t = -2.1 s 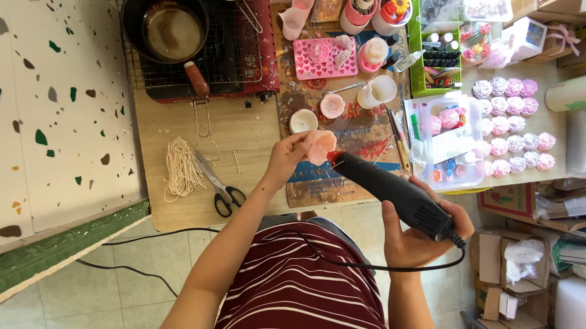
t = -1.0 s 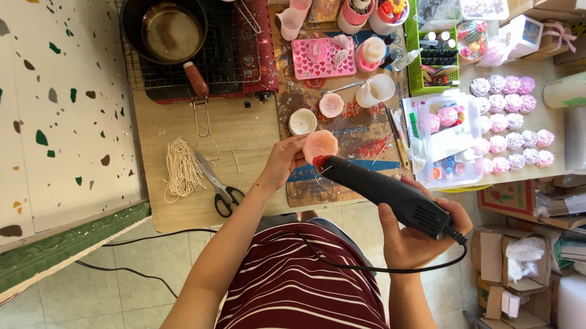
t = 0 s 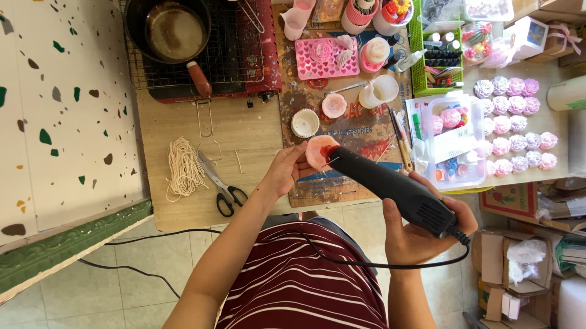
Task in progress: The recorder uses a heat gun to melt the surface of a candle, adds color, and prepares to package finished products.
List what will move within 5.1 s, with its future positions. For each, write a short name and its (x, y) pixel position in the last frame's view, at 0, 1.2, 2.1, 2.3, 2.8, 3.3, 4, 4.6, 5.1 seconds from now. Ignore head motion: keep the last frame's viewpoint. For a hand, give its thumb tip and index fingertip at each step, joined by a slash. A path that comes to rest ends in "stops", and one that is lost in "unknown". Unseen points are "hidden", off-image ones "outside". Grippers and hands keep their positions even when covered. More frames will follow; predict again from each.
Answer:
black heat gun with red nozzle: (392, 187) (378, 189) (263, 178) (257, 195) (260, 151) stops
peach cupcake-shaped candle: (321, 153) (305, 148) (249, 123) (269, 131) (355, 136) (454, 145) (470, 168) (429, 95) (404, 82)
left hand: (302, 142)/(316, 148) (283, 140)/(298, 141) (222, 120)/(245, 116) (238, 128)/(258, 125) (333, 125)/(356, 125) (430, 133)/(463, 137) (449, 151)/(460, 148) (360, 138)/(381, 136) (331, 148)/(351, 142)
right hand: (384, 197)/(442, 202) (370, 198)/(425, 199) (263, 196)/(245, 192) (252, 187)/(241, 175) (392, 147)/(396, 120) (456, 171)/(487, 120) (458, 192)/(488, 147) (424, 107)/(440, 81) (403, 94)/(400, 68)

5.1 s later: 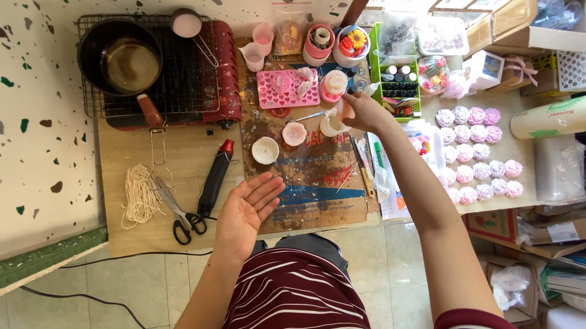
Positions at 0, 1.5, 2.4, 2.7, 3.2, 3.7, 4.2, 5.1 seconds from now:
black heat gun with red nozzle: (215, 179) (215, 179) (215, 179) (215, 179) (215, 179) (215, 179) (215, 179) (223, 168)
peach cupcake-shaped candle: (345, 110) (357, 108) (362, 217) (361, 219) (330, 175) (336, 146) (331, 147) (331, 147)
pale pink cupcake-shaped candle: (294, 133) (294, 133) (294, 133) (294, 133) (294, 133) (294, 133) (294, 129) (168, 191)
left hand: (243, 182)/(269, 174) (249, 181)/(274, 173) (345, 228)/(348, 191) (346, 235)/(346, 190) (313, 179)/(307, 170) (262, 179)/(266, 172) (239, 188)/(246, 181) (125, 193)/(150, 182)
right hand: (344, 121)/(341, 96) (348, 113)/(362, 98) (344, 232)/(384, 186) (341, 231)/(383, 188) (320, 188)/(334, 157) (319, 154)/(347, 136) (290, 141)/(296, 114) (216, 202)/(205, 198)

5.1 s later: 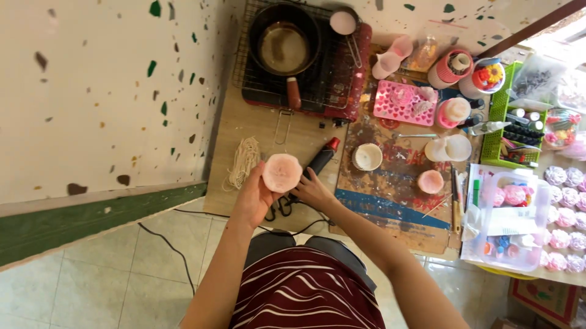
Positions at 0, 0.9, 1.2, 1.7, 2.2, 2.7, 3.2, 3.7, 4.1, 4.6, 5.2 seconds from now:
black heat gun with red nozzle: (316, 165) (363, 221) (366, 218) (370, 218) (368, 220) (367, 222) (367, 224) (369, 223) (377, 226) (389, 234) (393, 235)
pale pink cupcake-shaped candle: (282, 173) (318, 166) (321, 166) (323, 166) (324, 167) (326, 169) (327, 172) (331, 174) stops
left hand: (258, 164)/(276, 160) (308, 154)/(317, 159) (314, 155)/(320, 162) (316, 155)/(321, 164) (316, 154)/(323, 162) (316, 156)/(326, 162) (316, 156)/(328, 163) (318, 158)/(331, 168) (318, 158)/(332, 170) (317, 166)/(333, 173) (318, 165)/(331, 172)
right hand: (300, 194)/(291, 187) (350, 231)/(395, 238) (356, 227)/(400, 235) (362, 226)/(407, 235) (360, 230)/(406, 236) (361, 232)/(407, 239) (361, 235)/(410, 243) (363, 236)/(411, 244) (370, 237)/(419, 249) (387, 245)/(436, 263) (389, 246)/(439, 264)

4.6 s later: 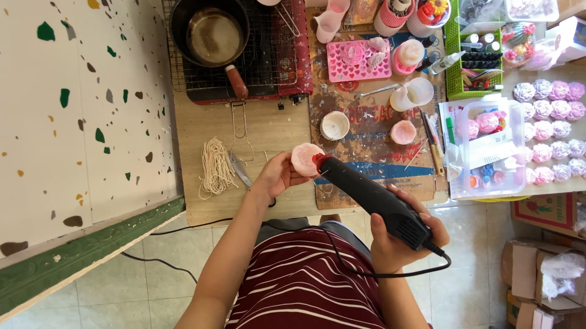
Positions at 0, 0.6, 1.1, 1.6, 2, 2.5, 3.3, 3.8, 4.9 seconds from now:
black heat gun with red nozzle: (374, 201) (377, 201) (378, 198) (379, 198) (376, 200) (376, 199) (374, 198) (376, 191) (378, 190)
right hand: (374, 214)/(423, 216) (376, 214)/(427, 217) (376, 210)/(427, 212) (379, 208)/(429, 210) (377, 210)/(425, 210) (377, 210)/(426, 211) (376, 208)/(425, 207) (376, 204)/(426, 201) (381, 198)/(428, 197)

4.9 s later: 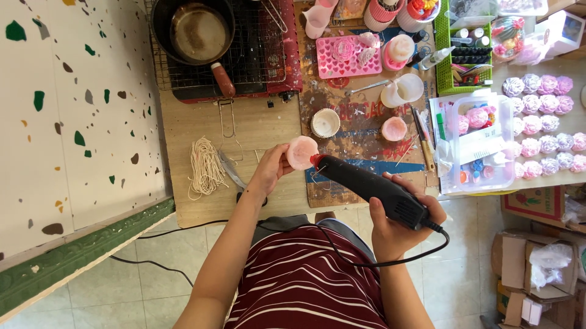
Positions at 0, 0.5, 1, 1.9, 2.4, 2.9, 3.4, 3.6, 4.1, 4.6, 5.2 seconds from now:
black heat gun with red nozzle: (370, 189) (365, 192) (364, 192) (365, 183) (363, 175) (365, 180) (366, 176) (349, 167) (283, 150) (280, 156) (280, 156)
pale pink cupcake-shaped candle: (301, 153) (302, 152) (304, 153) (300, 154) (301, 156) (298, 151) (295, 150) (283, 144) (280, 155) (336, 155) (432, 100)
left hand: (283, 144)/(297, 147) (284, 143)/(299, 144) (284, 145)/(300, 145) (283, 144)/(298, 148) (286, 145)/(299, 150) (281, 142)/(295, 144) (276, 142)/(292, 144) (262, 137)/(284, 133) (265, 149)/(293, 144) (316, 147)/(337, 143) (365, 145)/(390, 152)
right hand: (372, 197)/(419, 195) (368, 199)/(415, 197) (368, 199)/(415, 196) (368, 190)/(413, 188) (360, 184)/(409, 180) (363, 186)/(408, 182) (364, 184)/(410, 181) (334, 181)/(357, 175) (281, 196)/(268, 186) (361, 164)/(365, 130) (425, 112)/(440, 75)

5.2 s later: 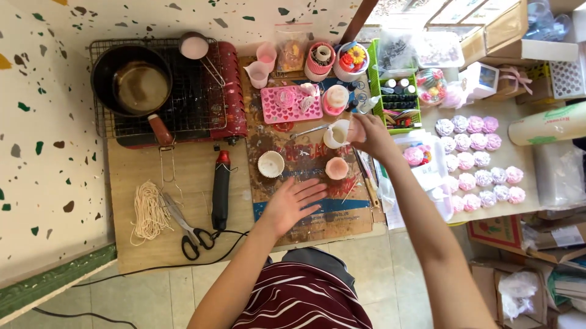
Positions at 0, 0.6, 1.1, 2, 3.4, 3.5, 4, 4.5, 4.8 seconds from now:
pale pink cupcake-shaped candle: (354, 131) (346, 127) (346, 125) (352, 125) (309, 177) (308, 164) stops
left hand: (291, 177)/(317, 181) (250, 204)/(275, 200) (246, 205)/(270, 200) (250, 202)/(273, 197) (265, 224)/(257, 214) (259, 228)/(252, 217) (270, 213)/(265, 203) (290, 211)/(289, 205) (279, 216)/(279, 209)
right hand: (351, 142)/(357, 109) (356, 133)/(337, 113) (350, 141)/(344, 115) (346, 139)/(350, 115) (302, 186)/(314, 166) (302, 174)/(315, 154) (357, 167)/(360, 164) (356, 124)/(357, 122) (349, 126)/(351, 131)

